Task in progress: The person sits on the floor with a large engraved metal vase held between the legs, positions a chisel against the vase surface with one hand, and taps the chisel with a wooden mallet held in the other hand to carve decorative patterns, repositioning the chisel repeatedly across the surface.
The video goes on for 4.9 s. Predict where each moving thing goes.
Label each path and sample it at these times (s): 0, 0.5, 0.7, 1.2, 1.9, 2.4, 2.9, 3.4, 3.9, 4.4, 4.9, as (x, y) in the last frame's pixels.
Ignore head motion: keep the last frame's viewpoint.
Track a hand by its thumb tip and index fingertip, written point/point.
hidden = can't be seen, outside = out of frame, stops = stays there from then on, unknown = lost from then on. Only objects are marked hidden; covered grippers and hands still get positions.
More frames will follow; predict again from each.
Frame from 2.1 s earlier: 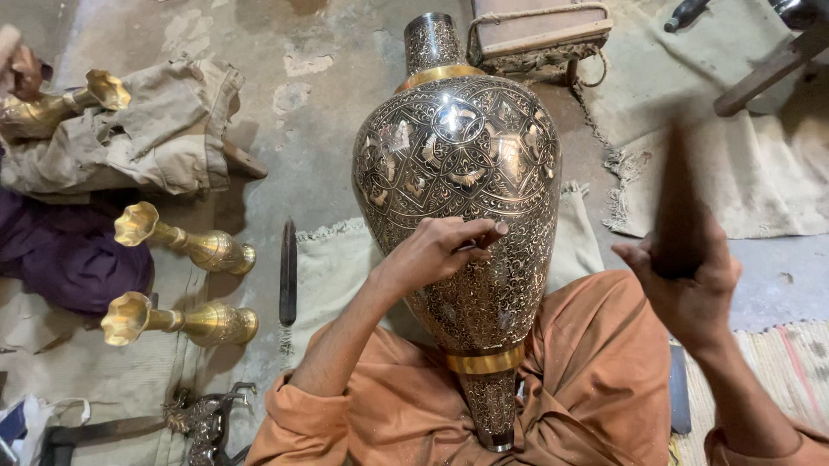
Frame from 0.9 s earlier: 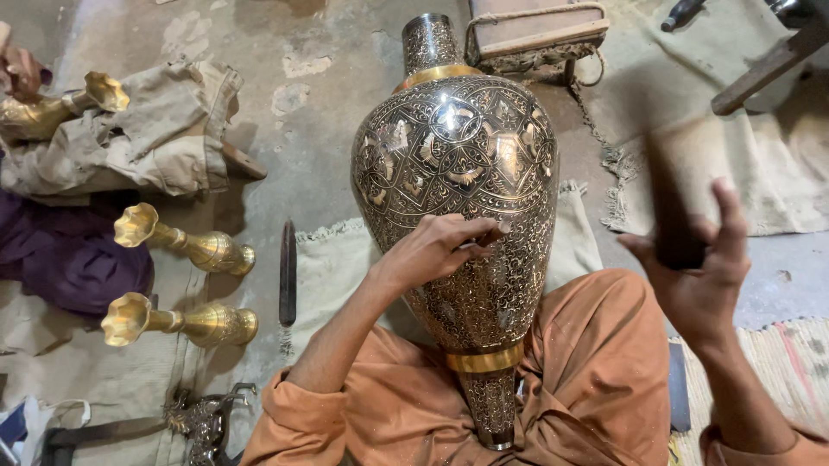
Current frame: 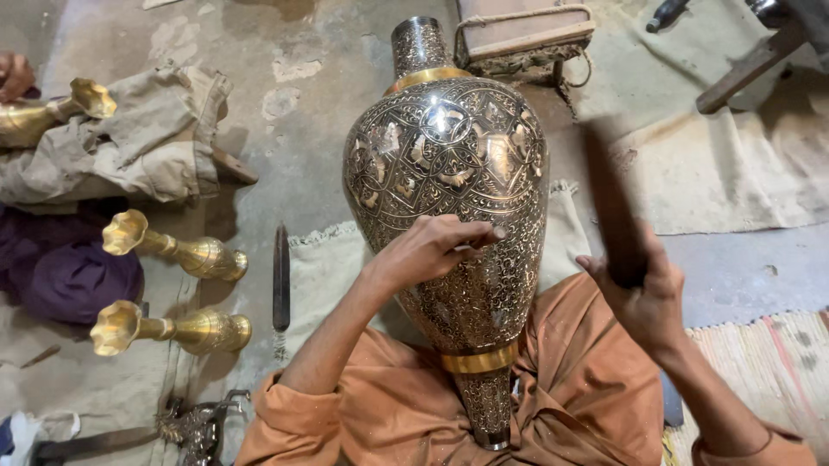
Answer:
long dark wooden mallet stick: (611, 203) (597, 212) (590, 211) (549, 202) (515, 201) (520, 185) (496, 191) (562, 207) (599, 170) (570, 183) (566, 198)
small reddish-brown chisel: (490, 238) (443, 236) (453, 228) (456, 232) (456, 234) (456, 231) (458, 233) (455, 222) (471, 222) (472, 224) (480, 214)
left hand: (473, 251)/(492, 233) (469, 243)/(460, 230) (472, 239)/(463, 212) (474, 243)/(468, 231) (472, 242)/(463, 229) (472, 242)/(462, 227) (465, 245)/(465, 226) (469, 242)/(466, 215) (471, 244)/(479, 208) (468, 244)/(479, 212) (481, 235)/(491, 207)
right hand: (592, 260)/(633, 216) (643, 258)/(662, 206) (655, 255)/(658, 203) (662, 214)/(629, 179) (629, 199)/(593, 154) (589, 201)/(566, 169) (591, 217)/(564, 165) (658, 243)/(635, 182) (659, 211)/(685, 159) (592, 231)/(612, 175) (617, 249)/(623, 195)

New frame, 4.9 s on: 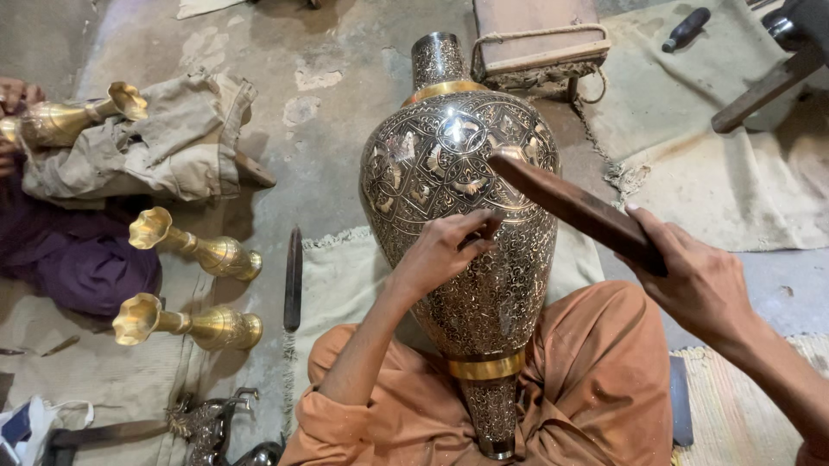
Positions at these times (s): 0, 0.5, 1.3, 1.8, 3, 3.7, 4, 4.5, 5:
long dark wooden mallet stick: (578, 211) (669, 120) (556, 209) (697, 132) (672, 141) (575, 203) (570, 187) (704, 94) (558, 183)
left hand: (491, 245)/(502, 218) (493, 242)/(501, 205) (492, 243)/(501, 218) (493, 244)/(505, 208) (492, 242)/(506, 208) (502, 229)/(501, 201) (498, 232)/(505, 198) (495, 231)/(496, 199) (497, 229)/(498, 208)
right hand: (628, 263)/(635, 210) (628, 210)/(669, 188) (620, 233)/(618, 201) (631, 210)/(669, 190) (620, 221)/(652, 202) (610, 253)/(628, 203) (622, 217)/(631, 177) (626, 179)/(660, 141) (598, 216)/(610, 161)

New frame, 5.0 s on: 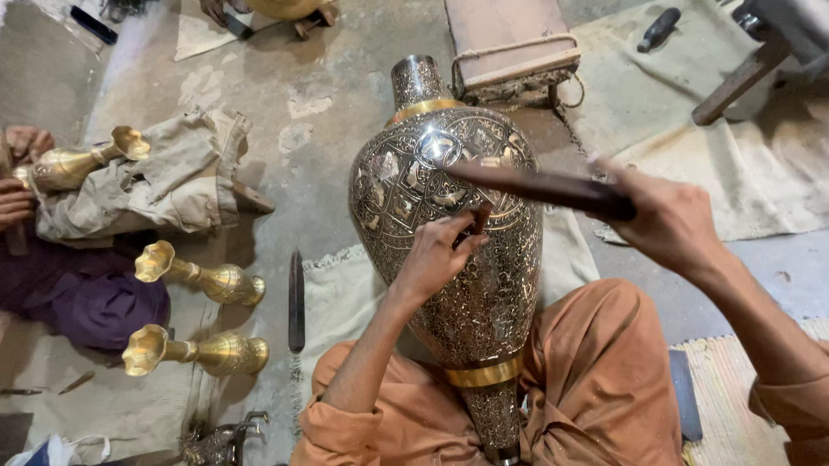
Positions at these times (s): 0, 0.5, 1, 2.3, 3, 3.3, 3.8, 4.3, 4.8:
long dark wooden mallet stick: (541, 188) (564, 173) (523, 199) (620, 235) (559, 395) stops
small reddish-brown chisel: (481, 219) (482, 221) (485, 222) (354, 239) (355, 301) stops
dark grey rectangular sharpening stone: (684, 395) (684, 395) (684, 395) (684, 395) (684, 395) (684, 395) (686, 386) (692, 385) (686, 306)
left hand: (488, 237)/(488, 216) (486, 240)/(492, 205) (484, 243)/(489, 226) (371, 233)/(360, 225) (361, 279)/(352, 278) (363, 280)/(354, 277) stops
right hand: (586, 216)/(592, 162) (560, 219)/(578, 157) (572, 226)/(562, 181) (593, 289)/(611, 266) (626, 374)/(654, 365) (640, 386)/(697, 368) (650, 377)/(705, 377) (688, 364)/(701, 375) (708, 280)/(692, 300)

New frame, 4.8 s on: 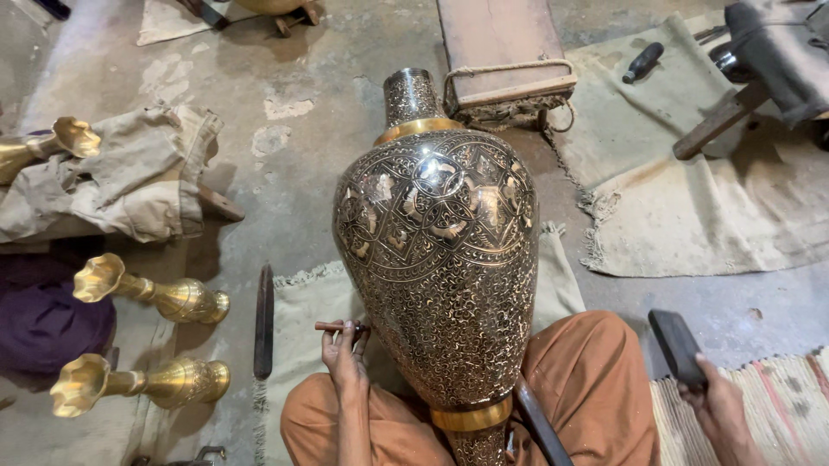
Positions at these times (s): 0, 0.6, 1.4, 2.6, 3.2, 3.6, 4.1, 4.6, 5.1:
small reddish-brown chisel: (337, 326) (341, 329) (348, 350) (302, 223) hidden hidden hidden hidden (295, 174)
dark grey rectangular sharpening stone: (677, 348) (568, 148) (489, 55) (271, 200) (315, 298) (311, 301) (305, 260) (306, 258) (275, 140)
left hand: (346, 301)/(335, 298) (347, 302)/(335, 297) (360, 336)/(351, 331) (285, 206)/(302, 207) (341, 300)/(301, 286) (347, 314)/(300, 317) (337, 274)/(299, 260) (333, 295)/(329, 274) (297, 165)/(282, 151)
right hand: (688, 315)/(671, 332) (578, 123)/(574, 142) (494, 53)/(493, 68) (327, 248)/(299, 217) (391, 258)/(386, 216) (394, 250)/(391, 217) (395, 248)/(390, 218) (401, 261)/(393, 229) (414, 276)/(398, 244)

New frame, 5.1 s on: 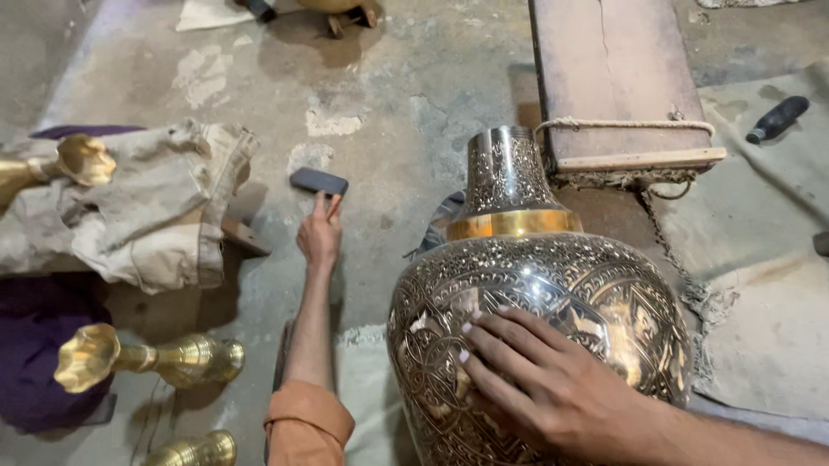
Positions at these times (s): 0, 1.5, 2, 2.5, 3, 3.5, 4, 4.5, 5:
small reddish-brown chisel: (333, 206) (389, 380) (363, 375) (430, 445) (495, 462) outside outside outside outside
left hand: (337, 197)/(321, 178) (406, 375)/(394, 354) (372, 354)/(367, 333) (451, 456)/(438, 437) outside/(507, 457) outside outside outside/(540, 461) outside
right hand: (482, 398)/(466, 355) outside (625, 414)/(610, 392) outside outside outside outside outside outside

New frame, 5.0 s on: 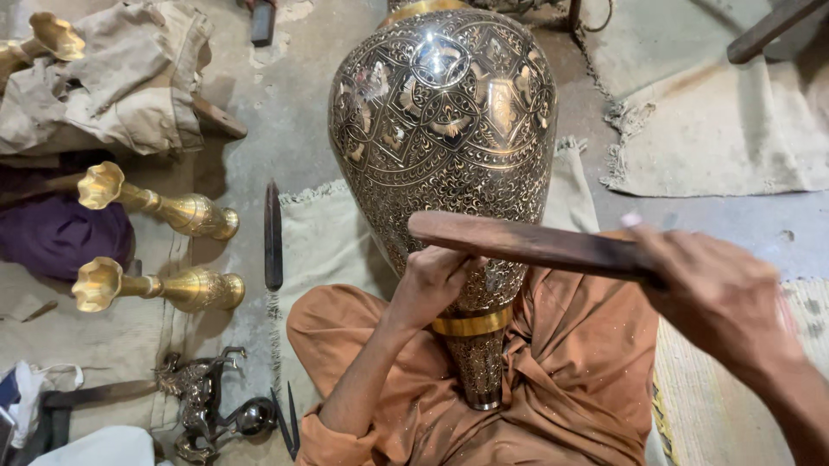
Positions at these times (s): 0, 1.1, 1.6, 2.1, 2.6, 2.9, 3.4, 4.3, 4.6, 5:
long dark wooden mallet stick: (534, 247) (530, 251) (661, 178) (652, 152) (582, 214) (511, 230) (572, 217) (561, 222) (516, 239) (654, 223)
left hand: (479, 257)/(476, 245) (474, 259)/(476, 257) (476, 255)/(469, 241) (478, 257)/(474, 239) (472, 262)/(468, 236) (473, 264)/(472, 244) (474, 260)/(470, 246) (464, 259)/(471, 242) (470, 258)/(483, 246) (462, 261)/(478, 243)
right hand: (646, 265)/(635, 232) (640, 268)/(617, 231) (654, 244)/(683, 201) (672, 234)/(725, 190) (620, 250)/(622, 224) (612, 256)/(612, 208) (620, 251)/(642, 213) (587, 258)/(598, 211) (616, 256)/(612, 224) (623, 260)/(657, 230)

